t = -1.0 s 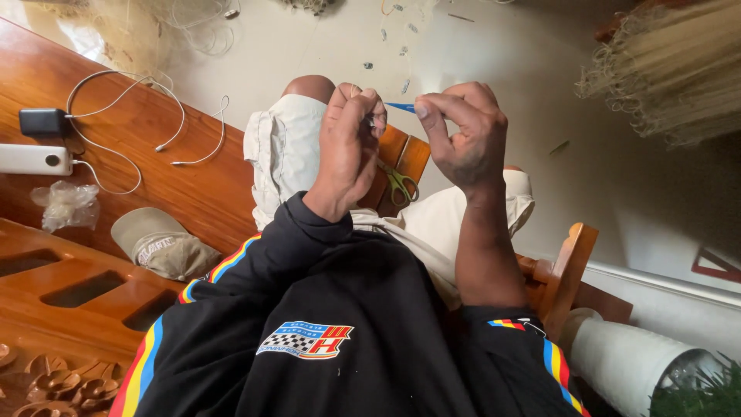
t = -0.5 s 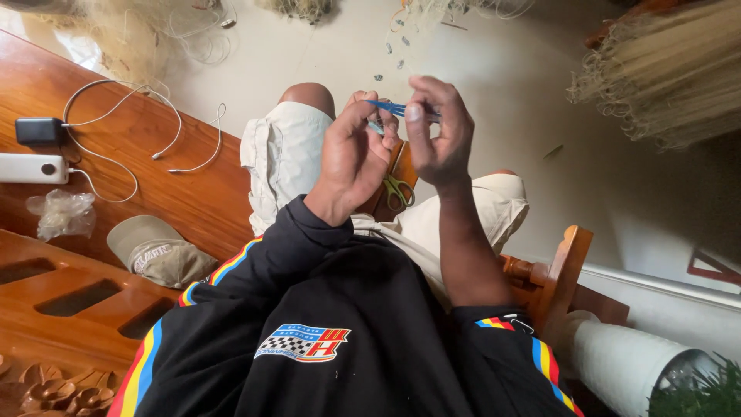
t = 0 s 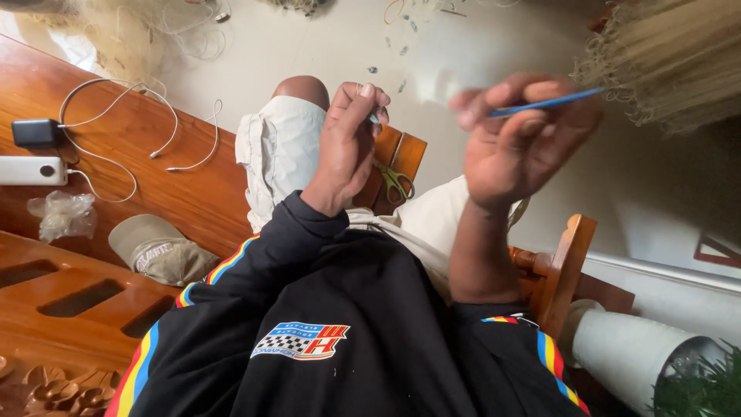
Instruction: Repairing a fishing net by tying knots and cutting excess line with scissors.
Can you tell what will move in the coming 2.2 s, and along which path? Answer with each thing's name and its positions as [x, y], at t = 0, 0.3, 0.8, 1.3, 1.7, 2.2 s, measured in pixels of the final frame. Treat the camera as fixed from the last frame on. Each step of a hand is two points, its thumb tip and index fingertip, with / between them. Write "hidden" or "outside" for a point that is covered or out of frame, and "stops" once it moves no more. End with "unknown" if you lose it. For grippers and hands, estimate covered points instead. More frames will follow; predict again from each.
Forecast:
blue netting needle: [542, 104] [468, 91] [432, 83] [465, 100] [455, 106] [452, 158]
thin fishing net line with sinker: [366, 100] [360, 96] [356, 95] [353, 93] [350, 98] [345, 97]
left hand: [369, 89]/[364, 106] [364, 89]/[363, 105] [367, 97]/[362, 111] [363, 101]/[355, 117] [359, 104]/[355, 117] [350, 101]/[348, 114]
right hand: [519, 111]/[524, 95] [448, 105]/[457, 81] [407, 88]/[405, 101] [438, 108]/[427, 117] [427, 112]/[417, 116] [427, 160]/[416, 162]

